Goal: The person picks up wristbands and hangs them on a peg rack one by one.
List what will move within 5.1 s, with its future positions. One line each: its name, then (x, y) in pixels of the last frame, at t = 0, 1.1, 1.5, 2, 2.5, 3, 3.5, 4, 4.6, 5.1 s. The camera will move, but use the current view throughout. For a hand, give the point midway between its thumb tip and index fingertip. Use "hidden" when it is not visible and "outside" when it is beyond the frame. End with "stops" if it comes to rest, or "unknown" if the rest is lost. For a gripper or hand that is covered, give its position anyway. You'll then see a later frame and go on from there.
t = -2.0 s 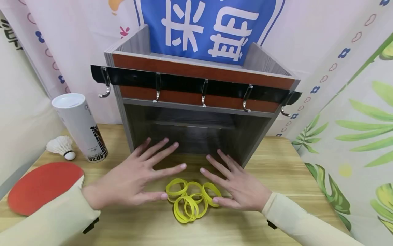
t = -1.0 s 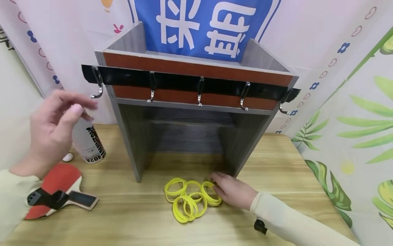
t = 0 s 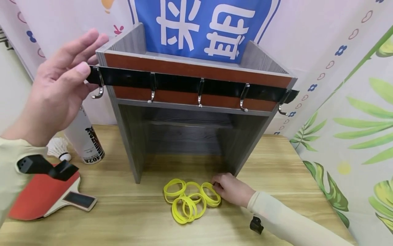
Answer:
yellow silicone wristband: (211, 193) (210, 192) (210, 192) (207, 192) (193, 187) (151, 168) (102, 143) (93, 122) (96, 115) (95, 115)
left hand: (87, 53) (100, 51) stops
right hand: (207, 187) (206, 183) (207, 184) (205, 183) (192, 177) (157, 158) (120, 135) (115, 118) (115, 116) (114, 126)

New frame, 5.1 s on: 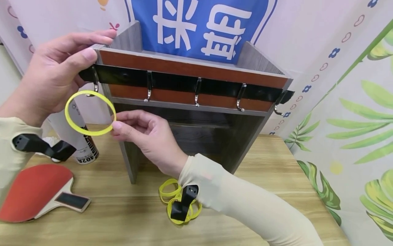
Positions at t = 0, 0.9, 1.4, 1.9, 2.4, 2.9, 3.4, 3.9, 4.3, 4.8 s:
yellow silicone wristband: (180, 209) (180, 209) (180, 209) (180, 210) (180, 209) (182, 208) (180, 199) (176, 177) (171, 168) (155, 146)
right hand: (110, 125) (158, 168) (171, 197) (176, 201) (180, 199) (181, 196) (181, 187) (180, 169) (178, 161) (168, 139)

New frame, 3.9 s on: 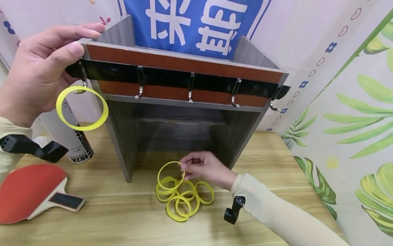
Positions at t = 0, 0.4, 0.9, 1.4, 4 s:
yellow silicone wristband: (171, 176) (166, 167) (148, 144) (143, 123) (141, 111)
right hand: (176, 167) (174, 159) (161, 137) (159, 119) (179, 194)

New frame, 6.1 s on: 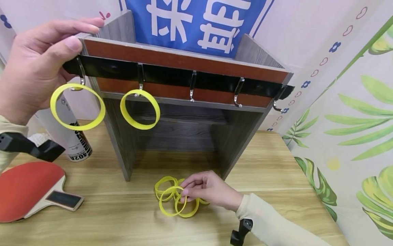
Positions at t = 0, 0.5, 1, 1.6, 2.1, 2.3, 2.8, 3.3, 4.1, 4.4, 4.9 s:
yellow silicone wristband: (173, 201) (176, 181) (195, 135) (193, 115) (189, 113) stops
right hand: (177, 191) (183, 171) (206, 131) (206, 116) (200, 119) (198, 122) (198, 124) (182, 168) (182, 195) stops

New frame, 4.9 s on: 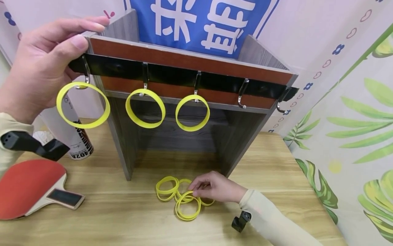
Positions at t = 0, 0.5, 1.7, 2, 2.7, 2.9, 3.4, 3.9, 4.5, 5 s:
yellow silicone wristband: (189, 204) (192, 194) (230, 139) (236, 128) (232, 119) (231, 120) (234, 118) stops
right hand: (186, 193) (191, 182) (238, 131) (246, 121) (240, 121) (237, 123) (225, 137) (188, 177) (184, 195) (183, 195)

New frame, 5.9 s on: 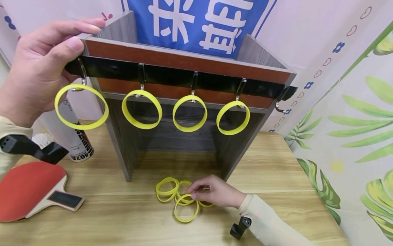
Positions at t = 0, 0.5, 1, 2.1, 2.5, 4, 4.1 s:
yellow silicone wristband: (186, 208) (188, 200) (200, 190) (256, 152) (277, 131) (269, 122) (271, 122)
right hand: (184, 195) (189, 188) (202, 178) (265, 141) (290, 123) (276, 124) (277, 124)

